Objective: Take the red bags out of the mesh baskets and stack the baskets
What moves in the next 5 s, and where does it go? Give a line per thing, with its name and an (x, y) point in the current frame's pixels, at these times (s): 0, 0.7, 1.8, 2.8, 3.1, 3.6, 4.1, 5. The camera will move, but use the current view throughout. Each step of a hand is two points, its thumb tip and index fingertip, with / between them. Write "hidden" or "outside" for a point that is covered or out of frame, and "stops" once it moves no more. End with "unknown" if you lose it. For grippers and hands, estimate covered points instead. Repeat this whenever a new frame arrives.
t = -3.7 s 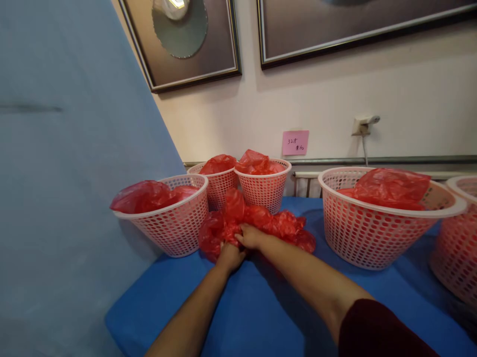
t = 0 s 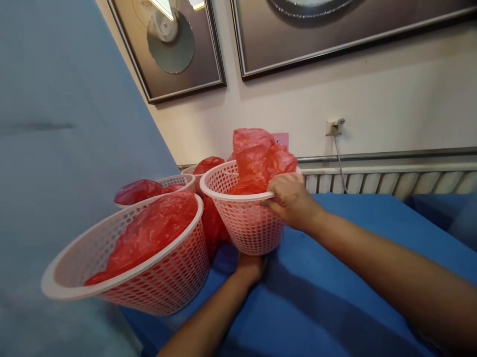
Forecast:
pink mesh basket with crumpled red bag: (250, 208) (244, 218) (247, 216) stops
left hand: (265, 256)/(265, 238) (248, 293)/(260, 275) (260, 298)/(272, 284) unknown
right hand: (264, 203)/(271, 202) (259, 226)/(265, 224) (358, 287)/(344, 266) (415, 277)/(404, 259) (372, 272)/(370, 273) (471, 189)/(392, 202) (393, 175)/(369, 198) (350, 189)/(337, 202)

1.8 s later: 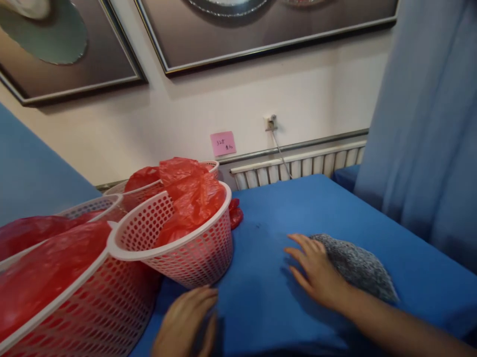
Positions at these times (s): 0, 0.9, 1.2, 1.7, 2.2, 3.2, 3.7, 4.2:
pink mesh basket with crumpled red bag: (179, 236) (179, 236) (179, 236) (179, 236) (179, 236) (179, 236) (176, 249) (243, 213)
right hand: (297, 266)/(285, 252) (339, 239)/(332, 227) (309, 248)/(309, 249) (337, 170)/(302, 189) (308, 164)/(297, 186) (278, 183)/(273, 196) (216, 252)/(204, 228) (264, 247)/(255, 248)

